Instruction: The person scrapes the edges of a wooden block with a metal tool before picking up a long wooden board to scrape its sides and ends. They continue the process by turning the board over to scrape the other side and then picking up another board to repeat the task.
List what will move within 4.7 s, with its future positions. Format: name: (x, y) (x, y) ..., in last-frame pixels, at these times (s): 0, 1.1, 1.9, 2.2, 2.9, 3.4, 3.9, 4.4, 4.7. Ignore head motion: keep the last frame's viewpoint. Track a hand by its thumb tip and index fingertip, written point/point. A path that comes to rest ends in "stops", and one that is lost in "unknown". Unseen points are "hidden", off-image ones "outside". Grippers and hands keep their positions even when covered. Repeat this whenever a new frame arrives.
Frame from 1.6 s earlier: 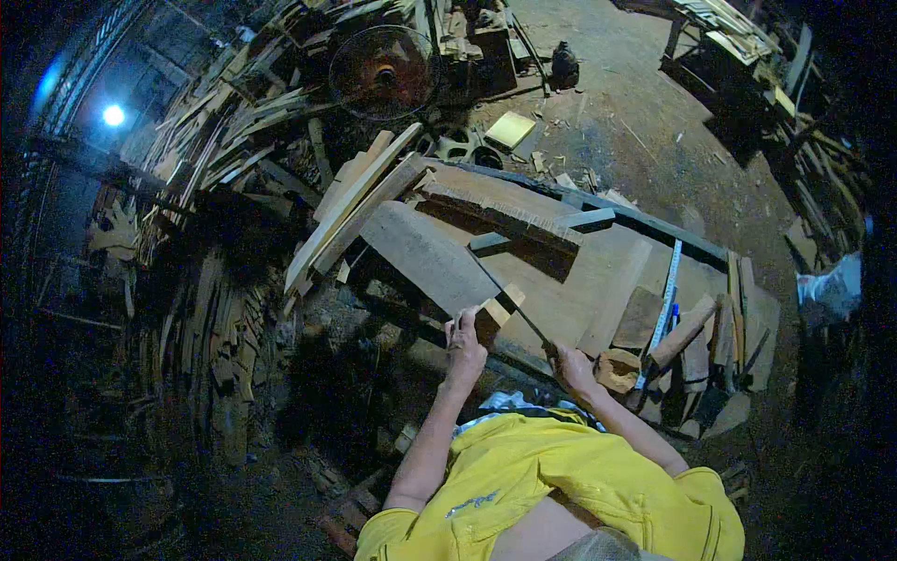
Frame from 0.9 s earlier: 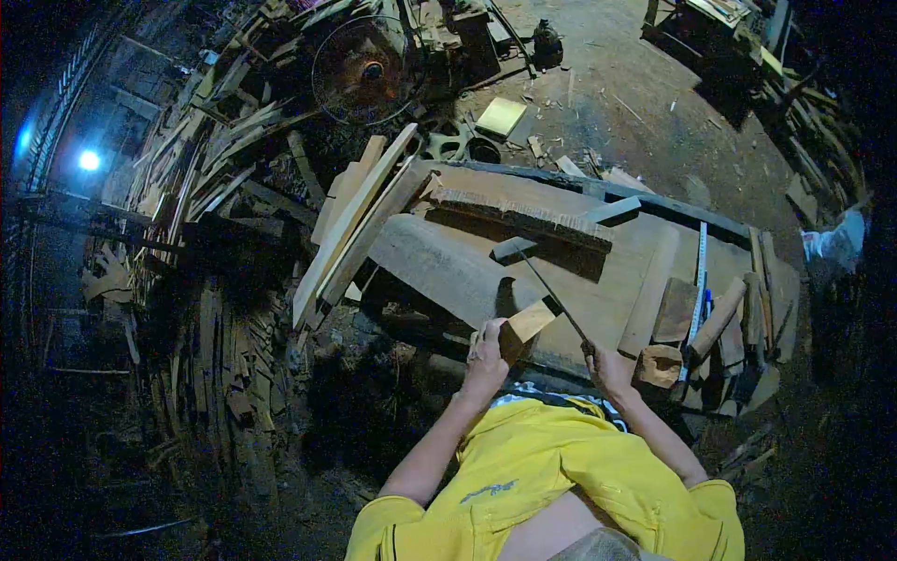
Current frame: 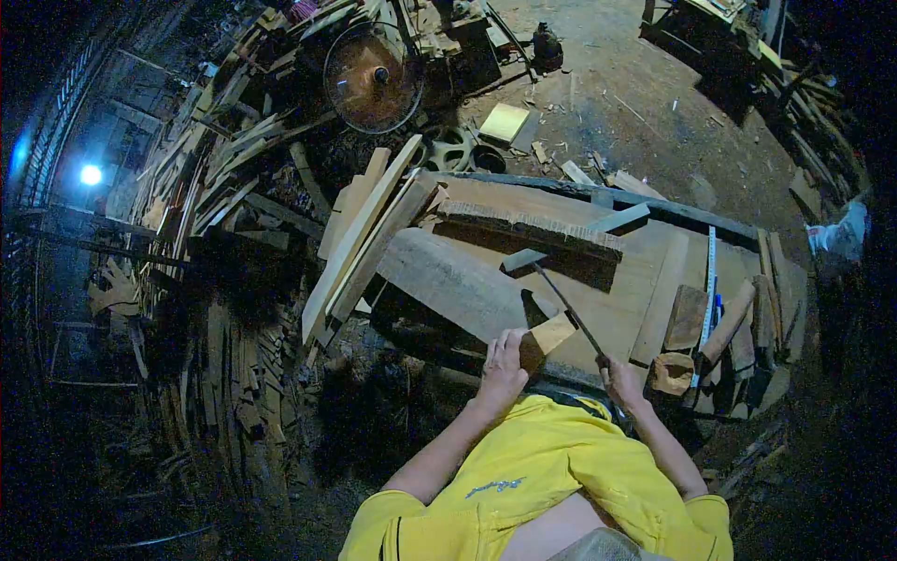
short pale wooden block: (547, 338) (542, 341) (542, 338) (539, 341) (542, 341) (546, 345) (540, 349) (615, 305) (717, 278)
long-handled hooked blade: (583, 328) (581, 343) (568, 347) (573, 344) (561, 356) (566, 359) (576, 348) (677, 318) (743, 359)
left hand: (518, 366)/(523, 333) (527, 369)/(518, 330) (543, 351)/(507, 326) (537, 353)/(498, 329) (537, 354)/(506, 335) (538, 363)/(507, 337) (536, 364)/(507, 338) (585, 304)/(588, 300) (709, 299)/(692, 277)
right hand: (605, 372)/(602, 361) (608, 397)/(605, 380) (603, 388)/(601, 373) (606, 384)/(603, 367) (602, 390)/(599, 371) (609, 391)/(606, 375) (611, 387)/(609, 371) (664, 391)/(672, 373) (709, 403)/(700, 405)

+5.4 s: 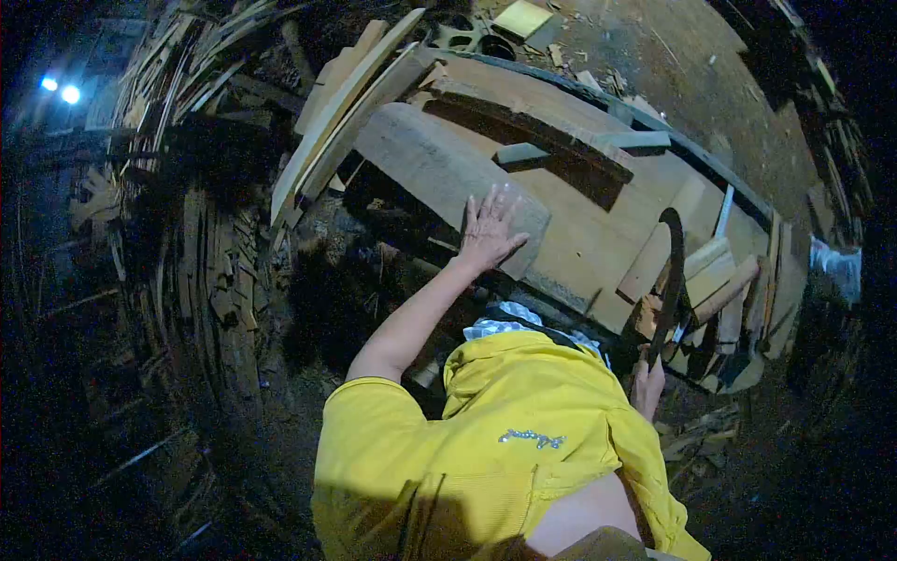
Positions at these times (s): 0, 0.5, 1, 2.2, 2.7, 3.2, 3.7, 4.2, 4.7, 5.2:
long-handled hooked blade: (673, 288) (655, 269) (635, 227) (635, 286) (656, 262) (513, 247) (625, 170) (583, 198) (573, 183) (581, 181)
long thin wooden board: (338, 105) (338, 105) (338, 105) (376, 91) (478, 126) (528, 176) (508, 158) (506, 161) (516, 175) (514, 168)
left hand: (526, 237)/(519, 198) (346, 161)/(352, 172) (305, 183)/(314, 197) (215, 158)/(228, 146) (332, 141)/(337, 133) (388, 221)/(402, 195) (351, 202)/(368, 166) (358, 159)/(399, 128) (373, 197)/(403, 167) (357, 185)/(391, 163)
right hand: (644, 357)/(647, 349) (641, 350)/(647, 333) (627, 323)/(632, 307) (617, 350)/(623, 345) (641, 333)/(647, 319) (619, 303)/(623, 271) (634, 227)/(638, 219) (606, 264)/(608, 247) (598, 245)/(600, 231) (612, 244)/(615, 236)

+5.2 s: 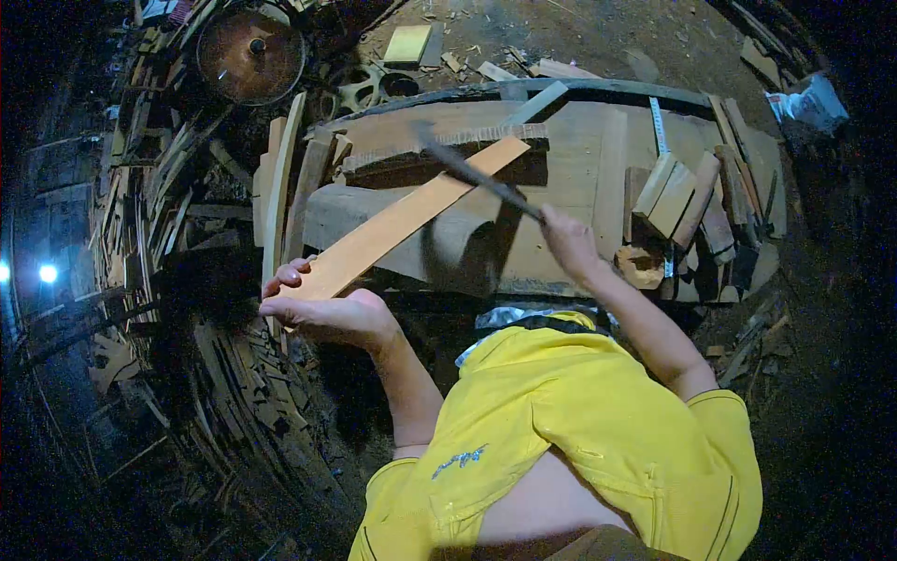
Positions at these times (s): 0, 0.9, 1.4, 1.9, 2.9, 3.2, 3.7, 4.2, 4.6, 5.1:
long-handled hooked blade: (491, 184) (496, 195) (512, 177) (538, 163) (583, 178) (581, 248) (524, 187) (543, 181) (523, 184) (507, 176)
long thin wooden board: (404, 217) (456, 212) (445, 214) (405, 269) (427, 223) (532, 238) (531, 220) (519, 204) (523, 201) (456, 204)
left hand: (259, 316)/(283, 282) (353, 343)/(351, 292) (348, 330)/(346, 287) (252, 399)/(261, 331) (249, 321)/(272, 262) (442, 422)/(426, 318) (426, 395)/(416, 301) (404, 360)/(398, 280) (402, 350)/(393, 273) (283, 284)/(255, 246)
right hand: (547, 225)/(547, 216) (558, 246)/(553, 229) (563, 226)/(561, 215) (572, 216)/(574, 209) (610, 241)/(608, 231) (593, 277)/(585, 251) (572, 247)/(566, 227) (574, 230)/(570, 213) (571, 230)/(569, 219) (557, 231)/(554, 215)

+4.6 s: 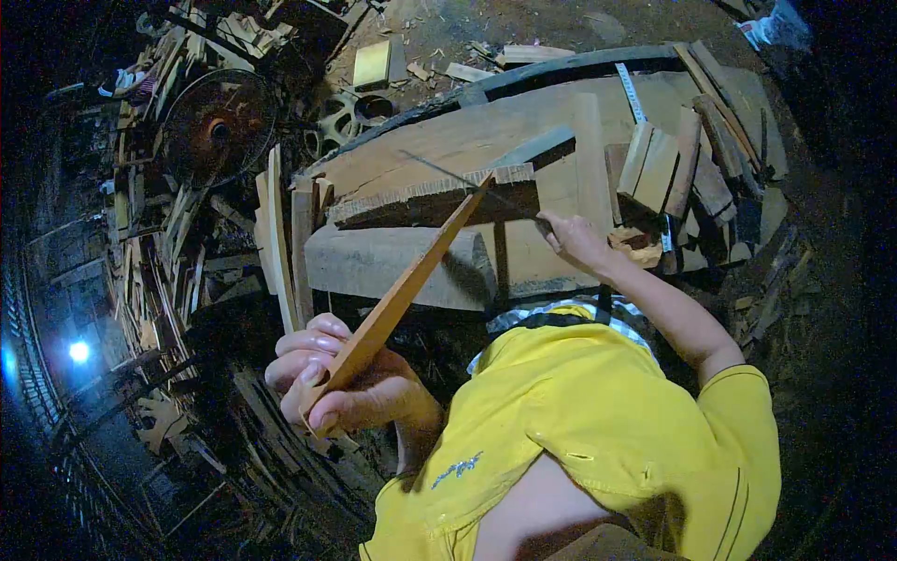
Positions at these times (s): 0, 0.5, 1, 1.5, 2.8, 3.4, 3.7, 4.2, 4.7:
long-handled hooked blade: (491, 196) (468, 196) (440, 248) (474, 209) (421, 299) (682, 150) (734, 105) (734, 128) (727, 136)
long thin wooden board: (415, 278) (375, 280) (372, 299) (372, 290) (386, 306) (414, 259) (414, 247) (404, 231) (381, 241)
straight flat metal scraper: hidden hidden hidden hidden hidden (768, 144) (768, 144) (768, 144) (770, 187)
left hand: (319, 430)/(316, 367) (249, 385)/(232, 351) (261, 398)/(235, 380) (255, 397)/(231, 373) (255, 441)/(273, 386) (237, 416)/(253, 361) (217, 398)/(237, 349) (205, 370)/(234, 328) (192, 362)/(225, 335)
right hand: (548, 231)/(545, 220) (531, 240)/(524, 223) (512, 277)/(501, 260) (531, 242)/(525, 225) (526, 311)/(515, 291) (678, 177)/(680, 167) (729, 131)/(736, 133) (742, 130)/(751, 127) (772, 193)/(777, 197)

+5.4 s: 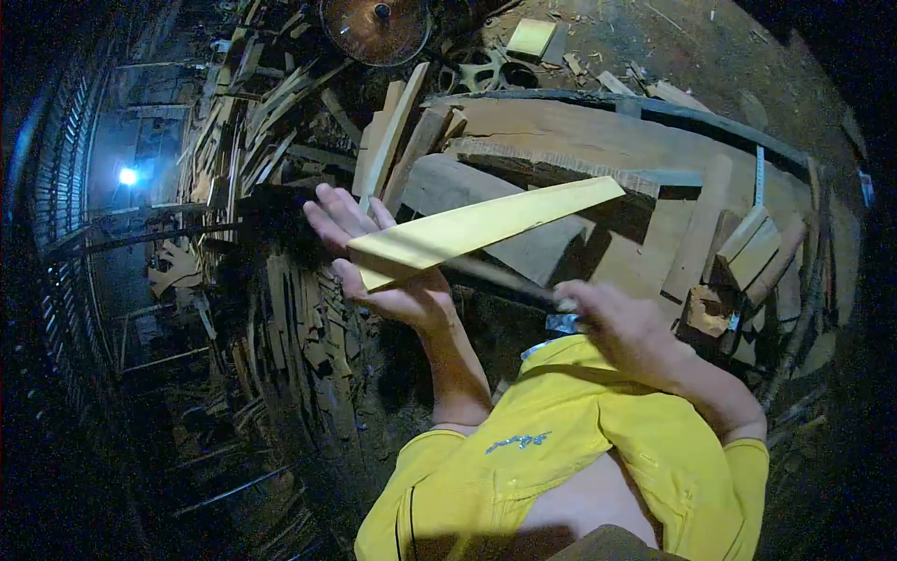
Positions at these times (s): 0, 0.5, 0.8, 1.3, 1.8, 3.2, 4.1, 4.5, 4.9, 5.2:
long thin wooden board: (484, 224) (489, 231) (497, 228) (504, 219) (491, 195) (503, 192) (507, 201) (502, 199) (511, 198) (517, 191)
straight flat metal scraper: (491, 275) (456, 280) (561, 207) (627, 200) (596, 186) (587, 195) (632, 192) (579, 200) (443, 243) (513, 230)
left hand: (334, 261)/(309, 203) (330, 278)/(309, 222) (339, 281)/(313, 218) (331, 267)/(323, 194) (338, 244)/(364, 204) (347, 241)/(352, 220) (341, 246)/(335, 197) (342, 248)/(344, 181) (370, 252)/(307, 205) (375, 245)/(309, 199)
right hand: (582, 328)/(573, 289) (578, 339)/(568, 304) (624, 281)/(621, 257) (657, 247)/(657, 233) (632, 231)/(632, 211) (658, 253)/(654, 232) (662, 246)/(662, 233) (625, 255)/(623, 233) (583, 317)/(577, 288) (601, 298)/(602, 273)

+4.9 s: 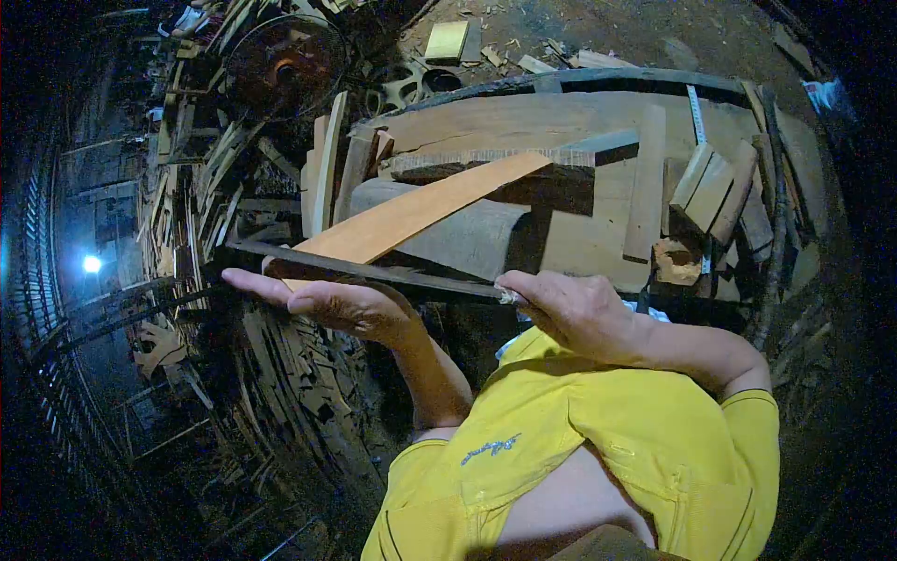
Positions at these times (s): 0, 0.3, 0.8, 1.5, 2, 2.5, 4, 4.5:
long thin wooden board: (413, 212) (418, 203) (418, 199) (425, 195) (415, 194) (412, 196) (414, 206) (405, 207)
straight flat metal scraper: (367, 271) (436, 240) (537, 178) (562, 157) (494, 178) (477, 207) (572, 165) (543, 173)
left hand: (285, 300)/(232, 268) (286, 293)/(232, 262) (282, 292)/(233, 250) (283, 267)/(290, 247) (261, 258)/(287, 251) (259, 261)/(288, 258) (247, 277)/(260, 268) (246, 248)/(275, 234)
right hand: (529, 307)/(513, 280) (547, 283)/(539, 258) (594, 221)/(586, 205) (606, 207)/(602, 198) (560, 222)/(553, 195) (553, 256)/(543, 231) (615, 222)/(613, 210) (587, 224)/(580, 199)

